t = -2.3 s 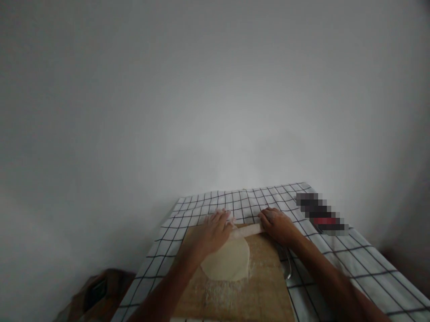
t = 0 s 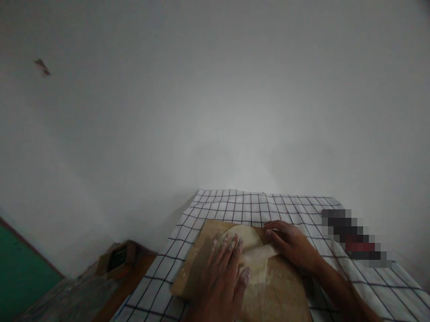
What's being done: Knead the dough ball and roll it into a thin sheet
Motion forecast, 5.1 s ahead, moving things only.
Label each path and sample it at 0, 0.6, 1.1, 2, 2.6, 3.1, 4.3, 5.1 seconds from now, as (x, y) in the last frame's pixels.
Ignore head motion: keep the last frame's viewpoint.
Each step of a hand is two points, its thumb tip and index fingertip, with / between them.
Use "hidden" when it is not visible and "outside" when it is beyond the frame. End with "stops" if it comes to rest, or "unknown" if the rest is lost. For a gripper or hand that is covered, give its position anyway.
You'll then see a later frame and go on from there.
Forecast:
wooden rolling pin: (251, 257) (250, 239) (261, 257) (262, 255) (256, 241) (255, 227) (265, 260) (256, 243)
left hand: (243, 271)/(246, 243) (237, 230)/(241, 222) (258, 307)/(256, 268) (266, 307)/(257, 264) (243, 232)/(246, 221) (249, 194)/(244, 202) (262, 316)/(260, 274) (241, 229)/(244, 216)
right hand: (271, 230)/(264, 230) (274, 224)/(268, 227) (274, 227)/(267, 230) (276, 224)/(272, 230) (276, 225)/(272, 231) (275, 222)/(275, 231) (277, 227)/(273, 234) (278, 229)/(273, 231)

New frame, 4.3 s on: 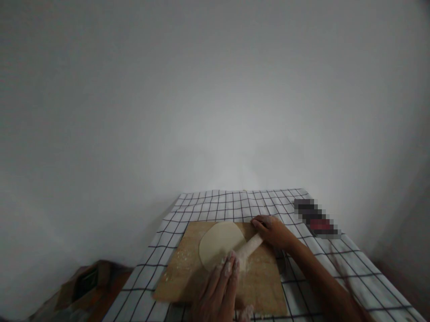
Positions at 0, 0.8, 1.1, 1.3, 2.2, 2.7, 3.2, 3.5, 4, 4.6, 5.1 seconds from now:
wooden rolling pin: (245, 251) (237, 238) (236, 250) (232, 266) (233, 227) (236, 240) (227, 268) (240, 244) (237, 222) (235, 261) (226, 264)
left hand: (243, 302)/(240, 264) (223, 227)/(226, 215) (224, 244)/(230, 227) (216, 267)/(228, 245) (221, 216)/(225, 212) (225, 232)/(227, 220) unknown
right hand: (255, 221)/(252, 227) (256, 222)/(253, 225) (264, 252)/(256, 243) (271, 299)/(256, 270) (246, 202)/(250, 208) (256, 231)/(253, 226) (272, 304)/(255, 276) (266, 235)/(262, 232) (250, 205)/(251, 210) (266, 267)/(260, 256) (249, 260)/(243, 243)

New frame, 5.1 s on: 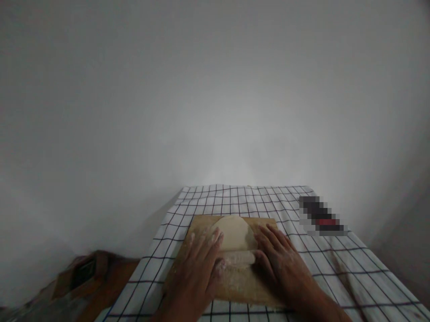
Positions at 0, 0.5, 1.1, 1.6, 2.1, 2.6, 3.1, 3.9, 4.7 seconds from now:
wooden rolling pin: (236, 259) (237, 222) (234, 243) (235, 261) (239, 226) (242, 223) (235, 242) (245, 221) (244, 241)
right hand: (259, 256)/(253, 238) (250, 200)/(250, 204) (252, 235)/(248, 227) (259, 279)/(250, 249) (252, 224)/(247, 222) (257, 221)/(250, 220) (257, 224)/(250, 224) (267, 214)/(260, 215) (264, 217)/(258, 220)

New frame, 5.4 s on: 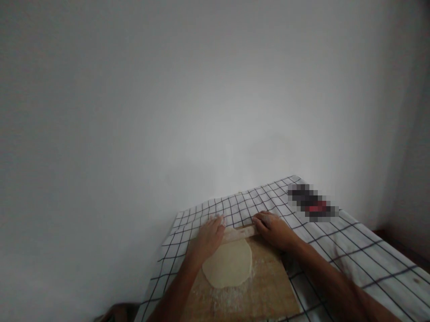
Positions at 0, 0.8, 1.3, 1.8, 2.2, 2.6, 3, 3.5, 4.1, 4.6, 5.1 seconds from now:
wooden rolling pin: (237, 234) (240, 251) (241, 236) (238, 249) (236, 283) (237, 256) (233, 237) (235, 254) (233, 258) (235, 229) (236, 244)
flat sheet of pale dough: (227, 259) (227, 253) (227, 258) (227, 257) (226, 256) (228, 255) (229, 256) (227, 255) (224, 257) (235, 254) (230, 256)
left hand: (221, 228)/(225, 224) (225, 292)/(225, 263) (224, 229)/(228, 225) (222, 257)/(228, 237) (213, 298)/(220, 270) (220, 271)/(224, 248) (218, 235)/(219, 226) (222, 258)/(224, 238) (221, 268)/(221, 245) (219, 219)/(221, 220) (221, 245)/(222, 232)
right hand: (255, 217)/(254, 224) (261, 225)/(250, 225) (264, 226)/(254, 220) (260, 248)/(254, 237) (266, 319)/(253, 280) (254, 234)/(255, 228) (238, 208)/(241, 210) (255, 245)/(249, 237) (251, 255)/(247, 237) (245, 206)/(249, 210) (252, 233)/(247, 227)

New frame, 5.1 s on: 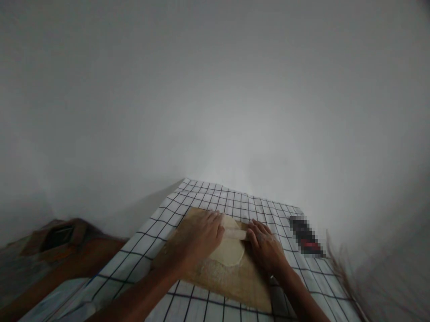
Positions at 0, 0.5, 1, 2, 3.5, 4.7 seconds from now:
wooden rolling pin: (233, 233) (233, 264) (250, 207) (260, 200) (255, 201) (250, 181)
flat sheet of pale dough: (224, 241) (222, 239) (221, 241) (221, 241) (224, 236) (225, 227)
left hand: (222, 227)/(225, 217) (211, 284)/(226, 260) (230, 215)/(227, 218) (228, 224)/(233, 214) (235, 206)/(229, 216) (233, 197)/(234, 202)
right hand: (251, 233)/(247, 226) (251, 272)/(248, 264) (256, 216)/(262, 231) (262, 214)/(265, 228) (246, 218)/(244, 222) (243, 212)/(243, 216)

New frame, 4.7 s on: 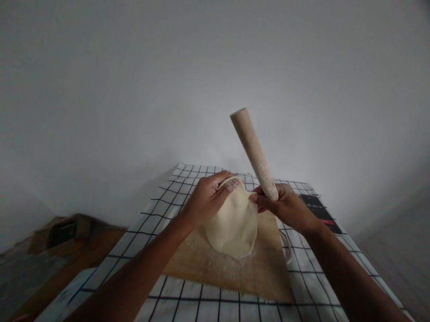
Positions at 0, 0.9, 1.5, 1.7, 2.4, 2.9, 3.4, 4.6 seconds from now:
wooden rolling pin: (257, 159) (275, 130) (275, 125) (262, 154) (286, 191) (245, 191) (267, 178) (245, 221)
flat sheet of pale dough: (231, 219) (242, 216) (248, 175) (250, 191) (233, 236) (235, 235) (239, 235) (232, 243)
left hand: (238, 182)/(240, 188) (253, 169)/(254, 172) (257, 144)/(249, 157) (242, 175)/(238, 185) (222, 214)/(225, 209) (236, 207)/(232, 213) (234, 204)/(228, 208) (211, 232)/(228, 218)
right hand: (252, 199)/(251, 202) (267, 195)/(263, 194) (268, 164)/(266, 166) (264, 189)/(264, 194) (282, 216)/(276, 215) (254, 214)/(257, 215) (268, 217)/(270, 222) (270, 239)/(277, 245)

